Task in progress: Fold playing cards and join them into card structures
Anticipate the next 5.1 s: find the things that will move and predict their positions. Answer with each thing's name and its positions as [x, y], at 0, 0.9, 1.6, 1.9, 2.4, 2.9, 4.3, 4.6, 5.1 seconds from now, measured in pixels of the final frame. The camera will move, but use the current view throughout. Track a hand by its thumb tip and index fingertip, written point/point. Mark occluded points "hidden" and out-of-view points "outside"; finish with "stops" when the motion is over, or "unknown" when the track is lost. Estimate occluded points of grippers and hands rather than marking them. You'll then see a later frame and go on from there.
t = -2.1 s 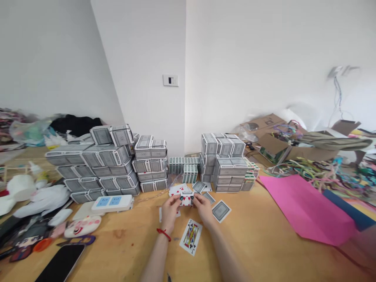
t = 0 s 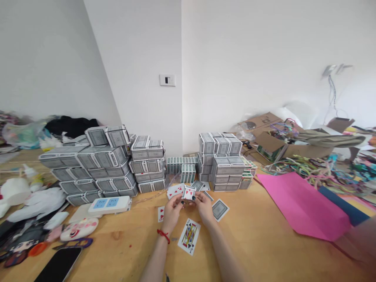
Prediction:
folded hearts playing cards: [189, 193] [186, 197] [186, 197] [186, 197] [186, 198] [186, 198] [185, 199] [185, 201] [185, 204]
left hand: [184, 203]/[184, 195] [182, 206]/[183, 202] [182, 205]/[183, 202] [183, 205]/[183, 205] [180, 204]/[183, 203] [182, 203]/[183, 207] [181, 201]/[179, 193] [180, 202]/[180, 193] [182, 201]/[183, 195]
right hand: [193, 197]/[192, 194] [190, 202]/[190, 196] [190, 202]/[189, 199] [192, 204]/[188, 199] [193, 205]/[188, 199] [191, 199]/[189, 202] [192, 198]/[187, 197] [193, 197]/[190, 191] [189, 200]/[186, 195]

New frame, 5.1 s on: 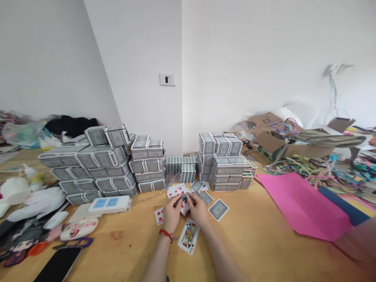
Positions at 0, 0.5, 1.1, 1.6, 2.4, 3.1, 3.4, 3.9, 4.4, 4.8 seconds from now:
left hand: [182, 201]/[183, 195] [178, 200]/[179, 193] [175, 198]/[176, 192] [171, 199]/[169, 192] [183, 200]/[184, 197] [181, 199]/[185, 196] [186, 202]/[184, 192] [189, 207]/[187, 197] [188, 206]/[185, 192] [188, 209]/[188, 193]
right hand: [189, 199]/[186, 194] [192, 196]/[190, 197] [193, 195]/[193, 200] [194, 197]/[194, 192] [192, 196]/[190, 190] [192, 197]/[191, 190] [197, 195]/[199, 185] [195, 196]/[195, 188] [192, 196]/[191, 188] [191, 197]/[191, 189]

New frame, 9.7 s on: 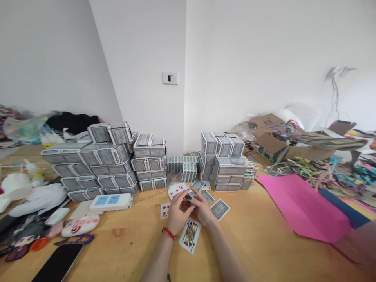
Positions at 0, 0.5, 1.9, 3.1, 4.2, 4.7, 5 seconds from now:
right hand: [191, 199]/[191, 189] [192, 198]/[192, 192] [195, 197]/[194, 188] [191, 196]/[189, 190] [192, 198]/[188, 203] [191, 198]/[188, 201] [192, 198]/[189, 199]

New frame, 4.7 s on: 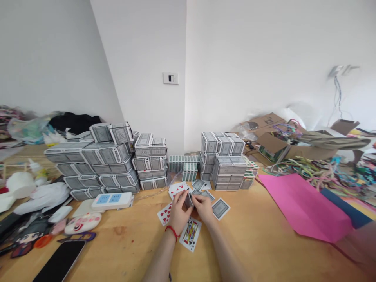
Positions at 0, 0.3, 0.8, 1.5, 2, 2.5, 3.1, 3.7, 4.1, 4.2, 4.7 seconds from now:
folded hearts playing cards: [189, 200] [189, 202] [187, 198] [185, 200] [187, 201] [184, 199] [205, 190] [205, 189] [205, 189] hidden hidden
left hand: [189, 207]/[189, 191] [188, 209]/[192, 193] [186, 205]/[188, 190] [187, 204]/[185, 189] [187, 199]/[185, 201] [181, 197]/[181, 201] [180, 197]/[181, 194] [194, 210]/[190, 194] [185, 204]/[188, 194] [182, 202]/[183, 191] [181, 200]/[183, 196]
right hand: [191, 197]/[188, 200] [192, 197]/[189, 198] [190, 199]/[189, 203] [190, 199]/[189, 201] [192, 196]/[191, 200] [188, 198]/[186, 201] [209, 192]/[211, 189] [213, 192]/[217, 192] [206, 195]/[208, 193] [204, 195]/[205, 193] [199, 195]/[199, 194]

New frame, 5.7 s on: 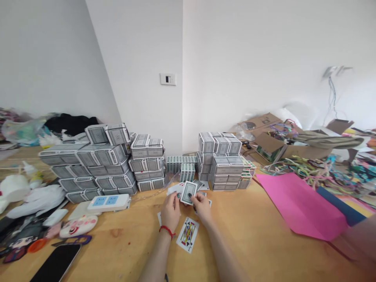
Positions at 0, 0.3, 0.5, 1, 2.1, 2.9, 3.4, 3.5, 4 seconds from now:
flat gray-backed playing card: [189, 193] [190, 193] [191, 193] [192, 192] [195, 190] [192, 194] [182, 196] stops
left hand: [177, 199]/[179, 196] [179, 204]/[180, 192] [180, 204]/[182, 195] [184, 203]/[185, 199] [177, 199]/[179, 203] [175, 197]/[176, 196] [172, 195]/[173, 198] [176, 195]/[176, 201] [178, 197]/[177, 203]
right hand: [191, 195]/[194, 202] [192, 194]/[195, 201] [193, 194]/[195, 201] [194, 193]/[195, 200] [198, 193]/[196, 191] [192, 195]/[190, 190] [188, 199]/[189, 202] [188, 199]/[190, 203] [191, 197]/[189, 196]

